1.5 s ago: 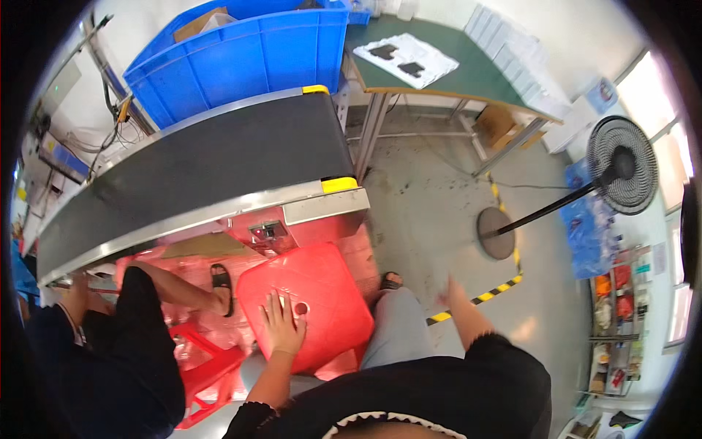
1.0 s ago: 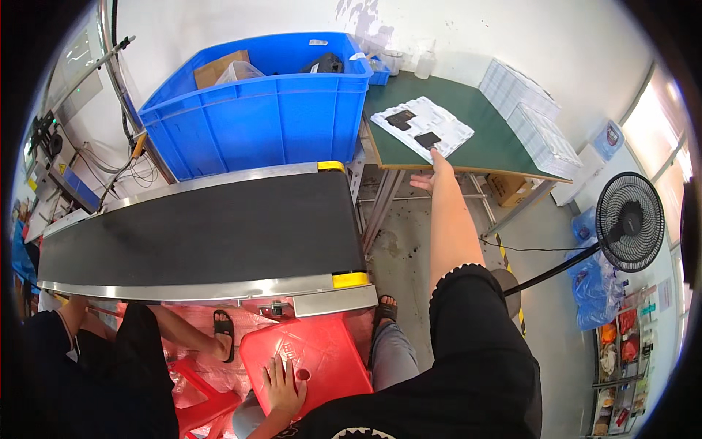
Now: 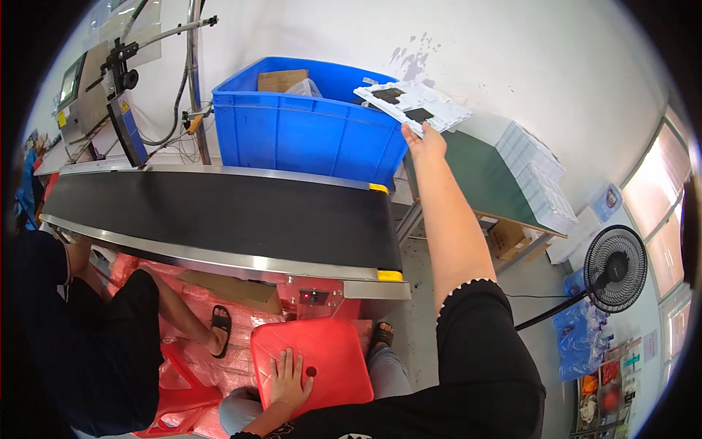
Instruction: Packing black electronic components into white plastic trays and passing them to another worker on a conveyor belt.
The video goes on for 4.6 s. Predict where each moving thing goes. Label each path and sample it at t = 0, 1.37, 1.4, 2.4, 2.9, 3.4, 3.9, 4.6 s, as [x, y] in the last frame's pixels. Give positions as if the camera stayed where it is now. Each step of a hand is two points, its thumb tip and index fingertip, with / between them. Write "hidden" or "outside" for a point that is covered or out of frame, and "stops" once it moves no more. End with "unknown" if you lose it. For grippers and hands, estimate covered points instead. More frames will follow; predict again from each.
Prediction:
white plastic tray with green label: hidden hidden hidden [153, 238] [153, 238] [153, 238] [169, 203] [316, 368]
right hand: [426, 122]/[422, 124] [364, 400]/[360, 383] [364, 399]/[361, 381] [336, 438]/[334, 438] [291, 438]/[289, 438] outside [337, 423]/[333, 415] [392, 399]/[382, 371]

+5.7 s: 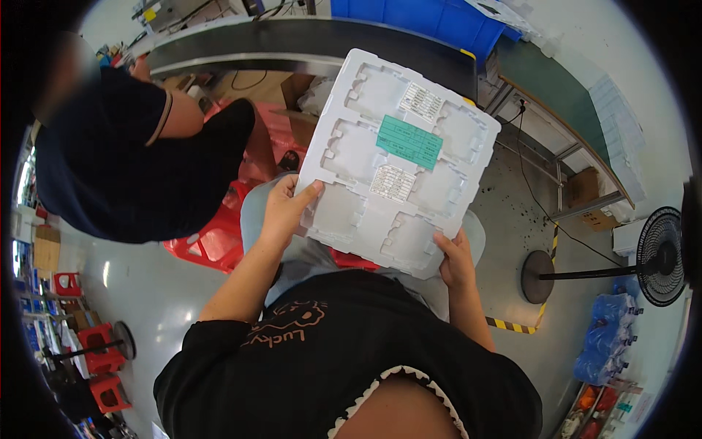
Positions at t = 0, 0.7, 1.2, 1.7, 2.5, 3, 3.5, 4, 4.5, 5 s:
white plastic tray with green label: [399, 162] [561, 89] [554, 69] [561, 53] [572, 23] [547, 1] [506, 9] [498, 8] stops
left hand: [318, 183]/[315, 183] [358, 173]/[344, 162] unknown
right hand: [437, 235]/[438, 213] [578, 169]/[572, 157] [569, 119]/[565, 114] [558, 125]/[550, 112] [591, 120]/[592, 108] [583, 48]/[589, 52] [539, 32]/[540, 35] [548, 30]/[550, 40] unknown

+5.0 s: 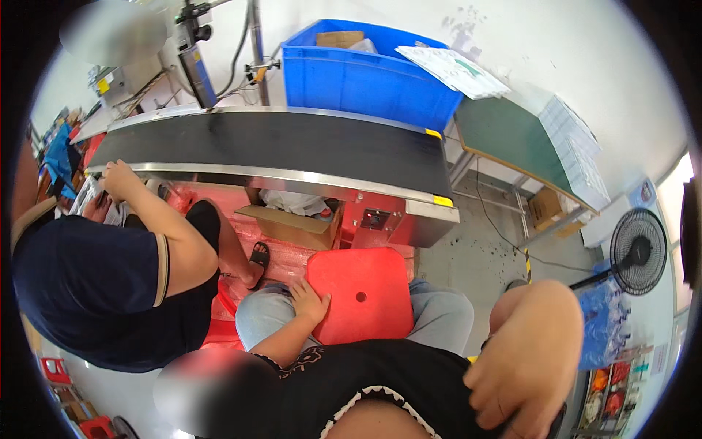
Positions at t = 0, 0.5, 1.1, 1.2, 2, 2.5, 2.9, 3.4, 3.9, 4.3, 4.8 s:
left hand: [329, 298]/[302, 279] [339, 316]/[305, 299] [338, 315]/[307, 301] [338, 316]/[308, 301] [344, 329]/[308, 300] [343, 333]/[325, 289] [333, 331]/[300, 302] [339, 340]/[310, 307] [325, 327]/[317, 307] [326, 328]/[319, 308] unknown
right hand: [532, 432]/outside [373, 327]/[381, 290] [382, 309]/[382, 288] [379, 312]/[382, 288] [371, 321]/[376, 293] [358, 331]/[368, 291] [359, 339]/[371, 293] [364, 335]/[377, 292] [374, 319]/[379, 289] [373, 322]/[380, 290] [378, 309]/[380, 289]

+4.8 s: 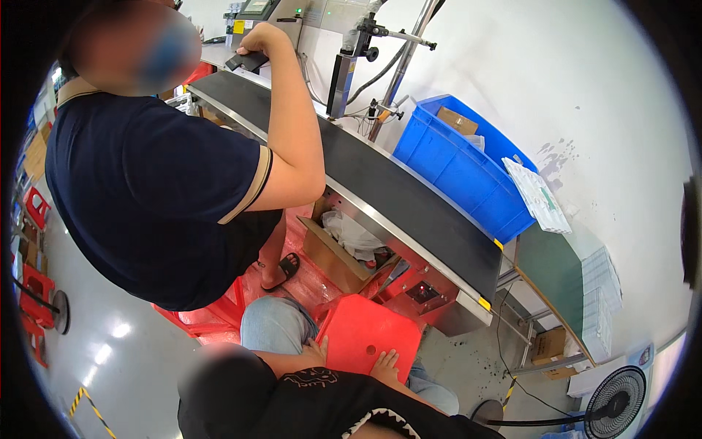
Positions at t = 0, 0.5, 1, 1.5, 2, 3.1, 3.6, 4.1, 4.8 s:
flat black electronic component: hidden hidden hidden hidden hidden [368, 178] [404, 199] [432, 224] [474, 256]
right hand: [373, 368]/[384, 352] [363, 378]/[385, 352] [360, 380]/[385, 354] [359, 379]/[385, 353] [358, 383]/[385, 352] [358, 262]/[362, 256] [406, 209]/[419, 193] [436, 239]/[442, 221] [475, 264]/[487, 256]

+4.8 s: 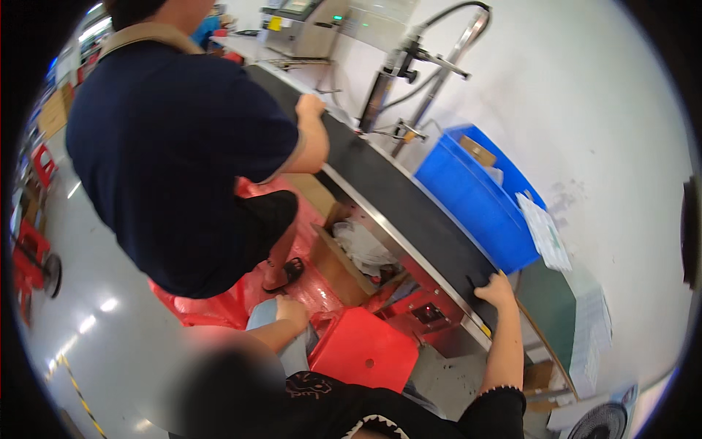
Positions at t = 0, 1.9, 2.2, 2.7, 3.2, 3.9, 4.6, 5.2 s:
flat black electronic component: [479, 284] [352, 361] [363, 360] [352, 378] [362, 368] [389, 370] [378, 364] [383, 367]
left hand: [303, 314]/[297, 309] [349, 346]/[353, 351] [359, 347]/[363, 352] [352, 366]/[353, 373] [356, 354]/[357, 361] [295, 303]/[285, 302] [291, 301]/[281, 296] [475, 341]/[483, 274]

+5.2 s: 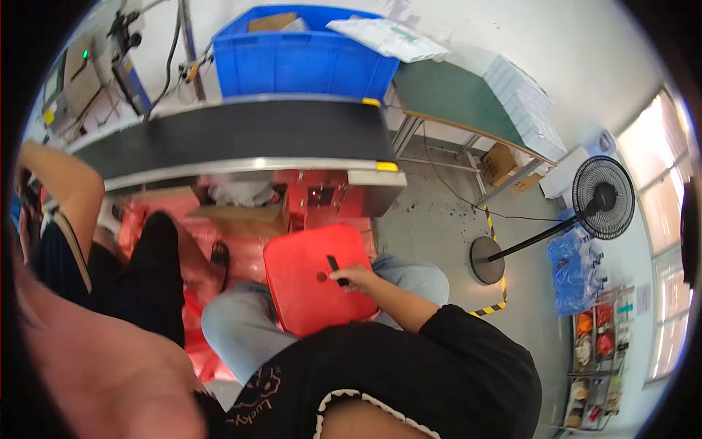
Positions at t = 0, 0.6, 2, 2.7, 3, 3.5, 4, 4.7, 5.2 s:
flat black electronic component: [337, 270] [334, 271] [318, 275] [271, 194] [230, 124] [263, 125] [293, 130] [311, 285] [243, 116]
flat black electronic component: hidden hidden [158, 140] [158, 140] [158, 140] [158, 140] [223, 156] [275, 310] [128, 142]
left hand: [200, 309]/[141, 220] [168, 142]/[162, 120] [58, 258]/[58, 253] [114, 346]/[102, 326] [249, 302]/[232, 293] [241, 299]/[233, 298] [242, 297]/[233, 295] [297, 286]/[312, 291] [241, 292]/[227, 289]
right hand: [332, 276]/[336, 278] [329, 278]/[332, 280] [329, 278]/[332, 281] [291, 213]/[280, 152] [240, 146]/[234, 98] [266, 143]/[262, 116] [296, 145]/[295, 114] [328, 295]/[303, 259] [258, 135]/[246, 88]

